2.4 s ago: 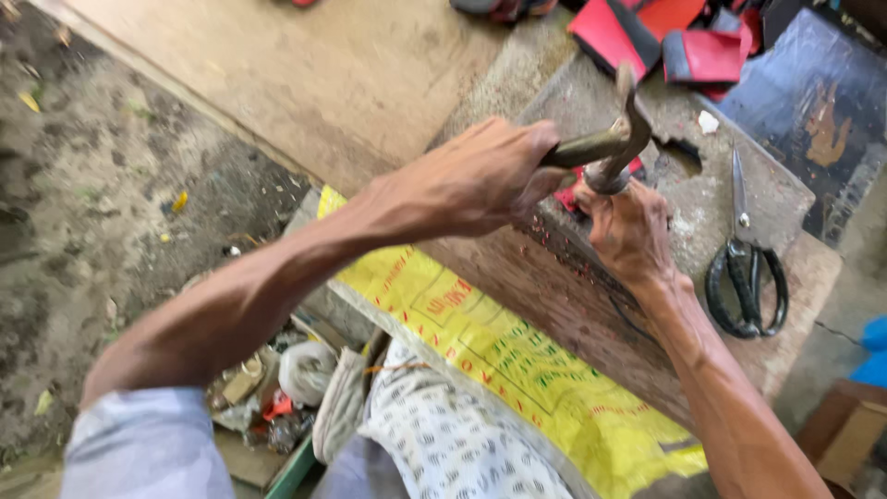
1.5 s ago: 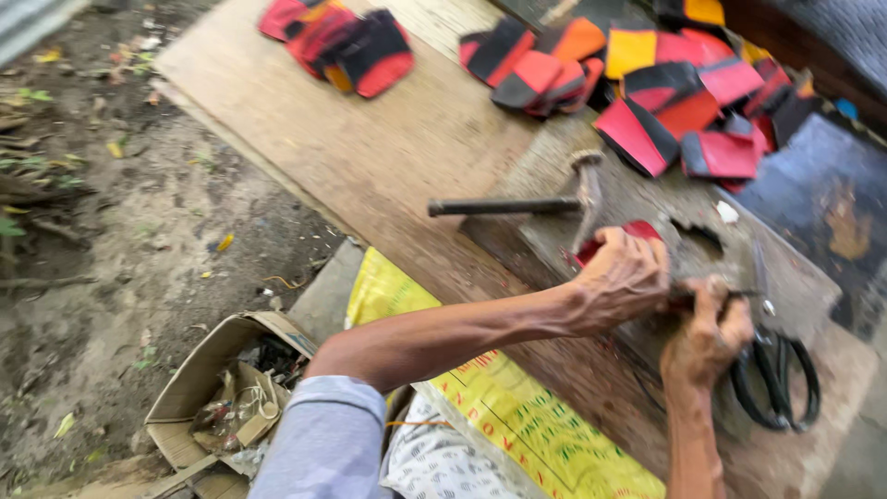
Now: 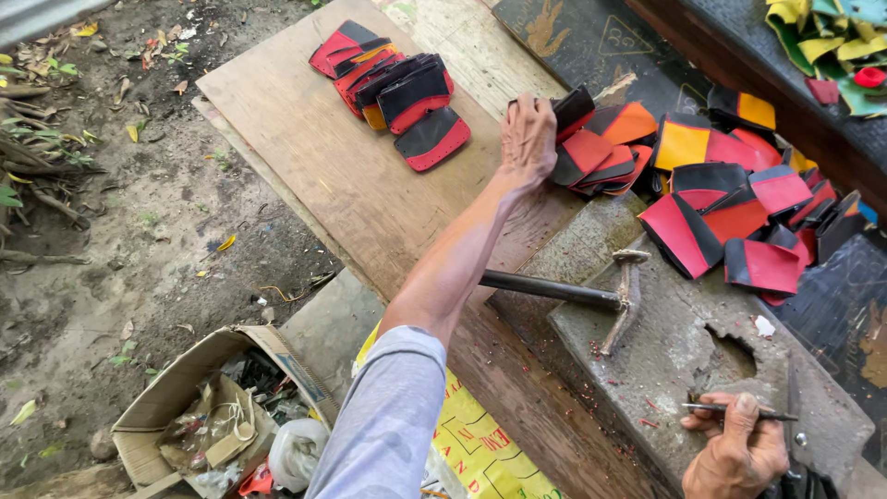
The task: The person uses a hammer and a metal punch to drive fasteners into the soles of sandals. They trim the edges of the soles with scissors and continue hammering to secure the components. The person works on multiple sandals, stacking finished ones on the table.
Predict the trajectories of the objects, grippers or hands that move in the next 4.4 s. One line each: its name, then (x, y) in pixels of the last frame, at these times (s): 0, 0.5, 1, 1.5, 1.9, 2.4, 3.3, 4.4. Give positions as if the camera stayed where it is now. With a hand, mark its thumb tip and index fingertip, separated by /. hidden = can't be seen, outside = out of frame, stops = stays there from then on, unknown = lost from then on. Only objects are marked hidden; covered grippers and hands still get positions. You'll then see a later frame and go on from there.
thin metal punch: (740, 412) (781, 450) (783, 445) (785, 439) (770, 435) (740, 441) (740, 497) (754, 476)
orange-red and black sandal piece: (570, 111) (713, 381) outside (677, 436) (660, 433) (644, 433) (707, 390) (681, 381)
left hand: (545, 127)/(544, 106) (685, 399)/(684, 372) outside (676, 434)/(686, 402) (662, 421)/(674, 404) (656, 413)/(662, 400) (693, 386)/(693, 368) (672, 375)/(676, 335)
right hand: (747, 401)/(724, 408) (795, 429)/(767, 419) (875, 493)/outside (759, 432)/(736, 419) (731, 435)/(722, 419) (693, 439)/(694, 428) (736, 480)/(743, 454) (751, 451)/(732, 441)

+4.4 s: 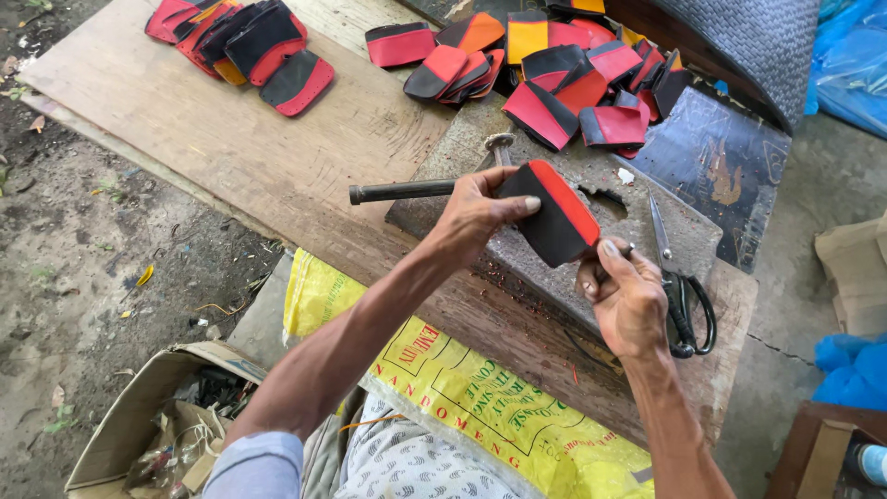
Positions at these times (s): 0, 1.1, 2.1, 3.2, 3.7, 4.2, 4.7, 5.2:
thin metal punch: (614, 262) (609, 245) (615, 242) (596, 273) (619, 249) (561, 251) (556, 249) (556, 247)
orange-red and black sandal piece: (549, 212) (545, 214) (556, 239) (560, 234) (546, 243) (549, 232) stops
left hand: (537, 205)/(538, 178) (541, 234)/(550, 193) (554, 233)/(561, 223) (529, 225)/(551, 212) (514, 239)/(526, 232) (523, 234)/(535, 218) (532, 234)/(542, 217) (495, 200)/(493, 174)
right hand: (608, 244)/(595, 244) (599, 237)/(573, 238) (580, 240)/(586, 242) (573, 259)/(575, 258) (607, 243)/(597, 249) (543, 251)/(539, 253) (543, 249)/(545, 247) (543, 246)/(542, 246)

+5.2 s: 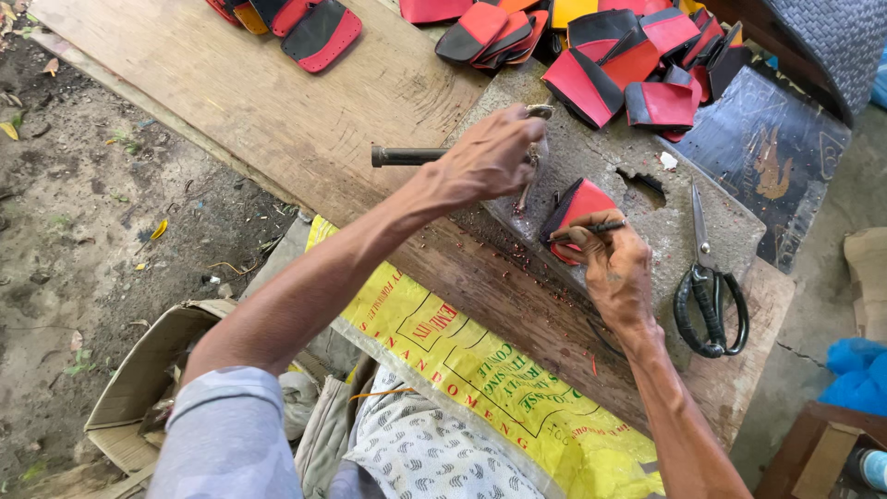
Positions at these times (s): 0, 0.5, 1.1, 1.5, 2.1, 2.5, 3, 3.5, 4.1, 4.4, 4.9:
claw hammer: (485, 157) (491, 123) (532, 155) (558, 199) (570, 177) (556, 177) (574, 170) (706, 75) (588, 200) (577, 170) (618, 163)
thin metal punch: (589, 231) (590, 234) (572, 222) (575, 220) (579, 216) (581, 220) (581, 226) (580, 226) (586, 227) (589, 228) (581, 233)
orange-red and black sandal piece: (579, 216) (582, 220) (579, 211) (578, 225) (579, 223) (577, 227) (576, 226) (581, 226) (572, 239) (576, 225) (579, 229)
left hand: (526, 176)/(526, 146) (494, 136)/(481, 135) (545, 181)/(524, 168) (568, 215)/(541, 201) (558, 200)/(523, 196) (551, 203)/(520, 191) (569, 196)/(541, 184) (707, 133)/(675, 110) (572, 214)/(548, 210) (570, 196)/(546, 187) (631, 185)/(604, 162)
right hand: (575, 230)/(574, 229) (574, 226)/(569, 230) (558, 225)/(554, 228) (555, 225)/(555, 220) (564, 226)/(562, 222) (568, 225)/(566, 226) (565, 226)/(566, 231) (569, 225)/(566, 227) (576, 231)/(574, 238) (577, 227)/(576, 234) (571, 237)/(570, 242)

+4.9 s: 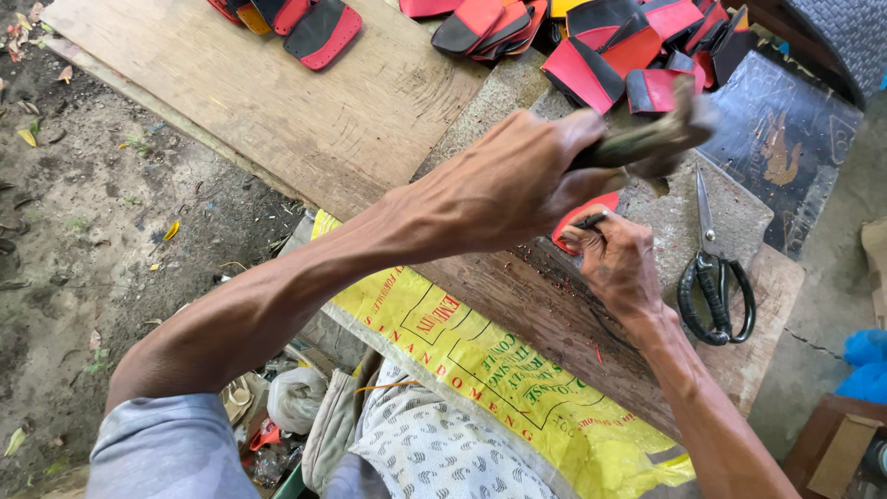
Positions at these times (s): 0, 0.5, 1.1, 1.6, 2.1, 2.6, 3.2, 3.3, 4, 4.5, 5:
claw hammer: (617, 150) (585, 206) (583, 180) (717, 73) (674, 113) (520, 204) (521, 161) (527, 164) (545, 149) (578, 180) (505, 111)
thin metal punch: (586, 223) (593, 226) (601, 228) (614, 213) (626, 198) (639, 182) (588, 213) (594, 211) (592, 214) (601, 218) (633, 179)
orange-red and black sandal piece: (583, 219) (579, 231) (583, 225) (582, 219) (581, 213) (580, 207) (563, 220) (564, 218) (567, 219) (579, 213) (554, 149)
left hand: (632, 172)/(604, 149) (580, 221)/(549, 210) (580, 201)/(545, 192) (680, 158)/(651, 122) (685, 175)/(673, 156) (538, 220)/(525, 214) (533, 206)/(532, 160) (534, 207)/(533, 164) (553, 196)/(543, 153) (549, 199)/(553, 173) (533, 151)/(503, 120)
right hand: (577, 227)/(575, 232) (576, 235)/(577, 230) (588, 229)/(583, 237) (596, 233)/(592, 237) (591, 235)/(591, 240) (632, 173)/(629, 183) (585, 206)/(578, 210) (586, 203)/(581, 205) (594, 204)/(588, 211) (598, 211)/(592, 215) (621, 164)/(617, 167)

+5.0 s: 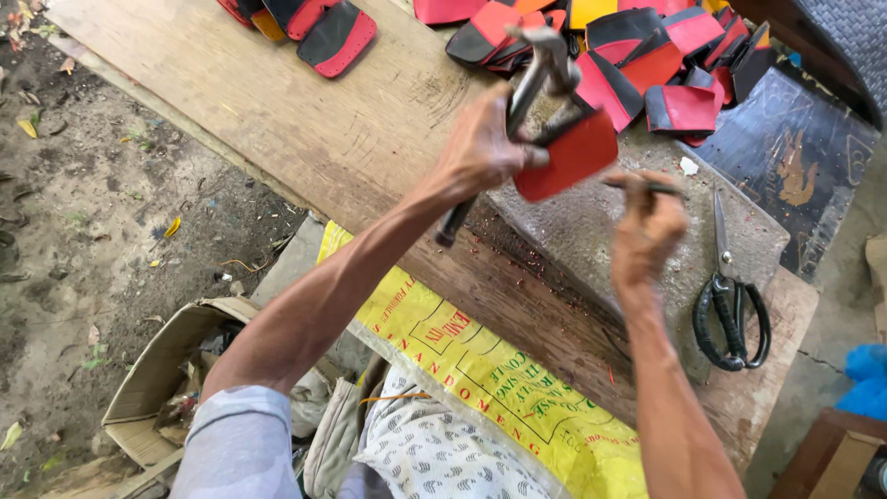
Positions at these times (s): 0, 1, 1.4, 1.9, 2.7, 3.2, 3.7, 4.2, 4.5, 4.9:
claw hammer: (516, 114) (574, 175) (539, 136) (588, 139) (524, 178) (548, 166) (553, 154) (619, 87) (551, 189) (514, 194)
thin metal punch: (646, 187) (604, 229) (595, 222) (584, 218) (590, 210) (599, 214) (594, 216) (602, 213) (607, 211) (610, 200)
orange-red and black sandal piece: (565, 154) (592, 216) (588, 215) (591, 215) (584, 214) (580, 225) (579, 225) (579, 229) stops
left hand: (544, 156)/(513, 122) (557, 214)/(554, 175) (550, 172)/(521, 147) (588, 178)/(555, 170) (517, 203)/(497, 205) (542, 181)/(518, 179) (556, 178)/(526, 164) (641, 159)/(662, 99) (543, 210)/(520, 207) (517, 207)/(498, 188)
right hand: (634, 171)/(629, 173) (586, 222)/(587, 227) (573, 220)/(574, 228) (564, 218)/(569, 225) (573, 212)/(579, 217) (586, 213)/(581, 219) (576, 214)/(577, 221) (571, 231)/(584, 232) (592, 216)/(592, 222) (611, 188)/(594, 199)

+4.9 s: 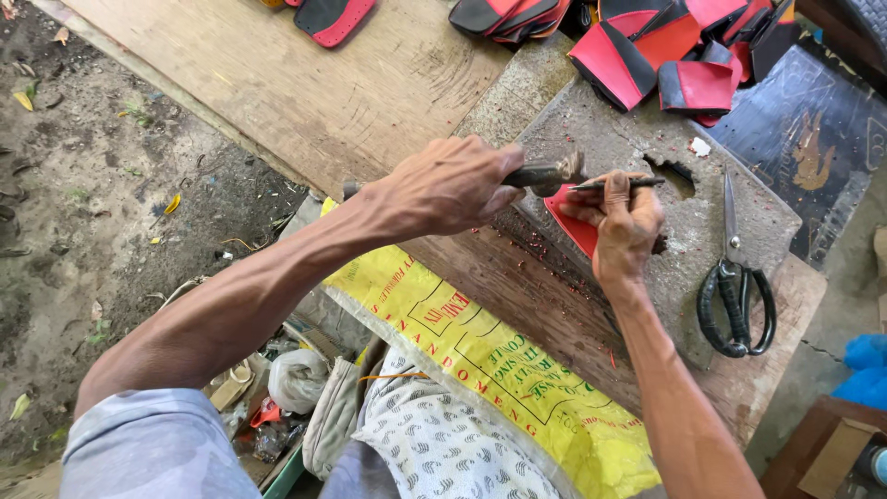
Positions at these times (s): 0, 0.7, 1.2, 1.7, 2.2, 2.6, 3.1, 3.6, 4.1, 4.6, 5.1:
claw hammer: (516, 177) (539, 142) (527, 136) (584, 154) (571, 151) (548, 150) (563, 139) (571, 183) (411, 127) (419, 117) (419, 117)
thin metal punch: (617, 184) (593, 196) (589, 194) (590, 182) (596, 189) (601, 196) (592, 199) (637, 212) (683, 225) (650, 217) (685, 198)
orange-red and black sandal piece: (578, 219) (572, 202) (572, 201) (571, 207) (566, 201) (573, 211) (570, 205) (576, 225) (586, 213) (591, 201) (568, 181)
left hand: (519, 192)/(499, 172) (535, 153)/(508, 159) (535, 157)/(496, 146) (586, 177)/(549, 160) (582, 165)/(552, 146) (536, 176)/(505, 167) (557, 165)/(524, 155) (546, 195)/(529, 189) (455, 115)/(471, 92) (603, 179)/(585, 140) (558, 165)/(551, 138)
right hand: (618, 172)/(600, 184) (580, 190)/(580, 196) (573, 190)/(578, 195) (575, 190)/(577, 198) (574, 190)/(578, 188) (589, 192)/(587, 200) (574, 199)/(582, 206) (582, 202)/(586, 201) (683, 207)/(664, 213) (671, 207)/(643, 212) (686, 179)/(669, 185)

